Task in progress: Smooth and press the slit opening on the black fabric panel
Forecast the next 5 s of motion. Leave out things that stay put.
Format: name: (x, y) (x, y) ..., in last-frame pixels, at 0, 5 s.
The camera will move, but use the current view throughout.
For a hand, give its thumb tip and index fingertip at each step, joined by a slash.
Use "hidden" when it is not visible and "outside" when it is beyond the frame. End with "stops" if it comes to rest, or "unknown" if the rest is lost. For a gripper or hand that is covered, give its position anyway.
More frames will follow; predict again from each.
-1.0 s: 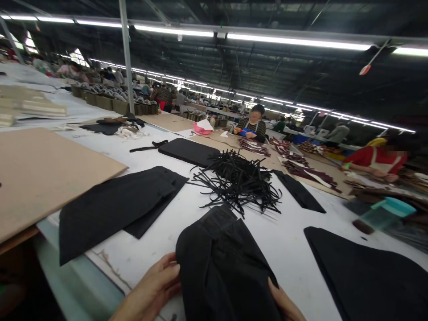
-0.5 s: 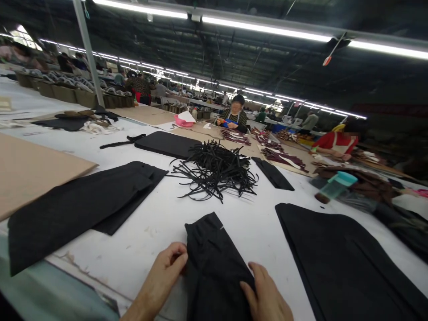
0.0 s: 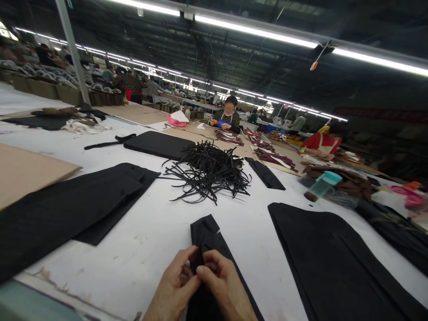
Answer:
black fabric panel with slit: (213, 272) (196, 302)
left hand: (200, 271)/(197, 251) (167, 264)/(176, 259)
right hand: (198, 268)/(195, 265) (237, 292)/(228, 282)

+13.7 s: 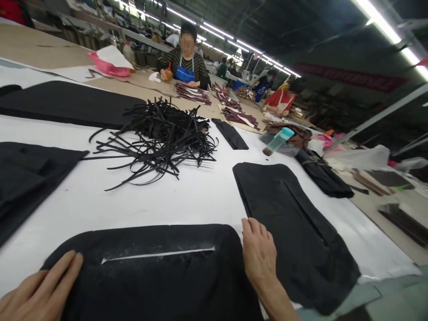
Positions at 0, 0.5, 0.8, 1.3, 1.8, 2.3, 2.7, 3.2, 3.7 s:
black fabric panel with slit: (157, 281) (153, 277) (158, 276) (148, 280) (147, 282) (144, 285) (155, 282) (160, 272) (129, 232)
right hand: (247, 234)/(237, 225) (229, 243)/(223, 238) (229, 243)/(222, 242) (216, 249)/(211, 253) (214, 244)/(214, 250) (227, 242)/(221, 237) (225, 248)/(222, 236) (228, 247)/(224, 237) (201, 205)/(192, 206)

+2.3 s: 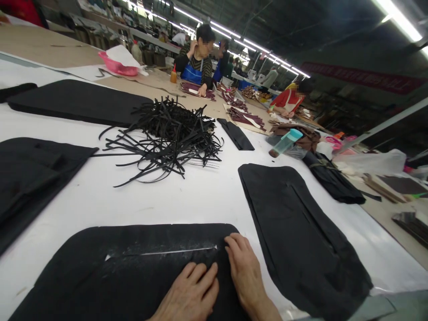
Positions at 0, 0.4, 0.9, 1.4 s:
black fabric panel with slit: (152, 281) (163, 278) (168, 269) (139, 228)
left hand: (220, 300)/(221, 282) (121, 274)/(119, 242) (109, 280)/(105, 242) (114, 216)/(125, 209)
right hand: (235, 244)/(228, 238) (233, 250)/(230, 237) (235, 248)/(231, 238) (208, 205)/(199, 206)

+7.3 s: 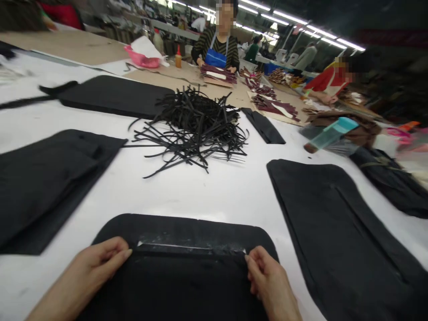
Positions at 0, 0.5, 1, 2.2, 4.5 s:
left hand: (130, 247)/(119, 267) (128, 248)/(119, 264) (125, 251)/(117, 260) (106, 277)/(152, 253) (123, 275)/(149, 259)

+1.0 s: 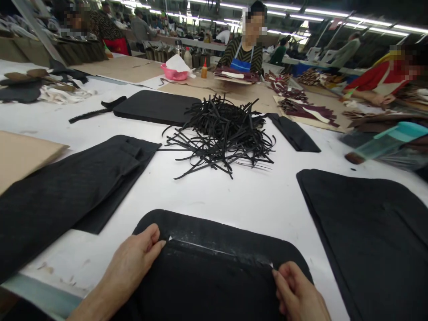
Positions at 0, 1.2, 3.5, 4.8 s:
left hand: (160, 241)/(154, 248) (145, 261)/(182, 248) (158, 263)/(179, 254) (188, 273)/(196, 280)

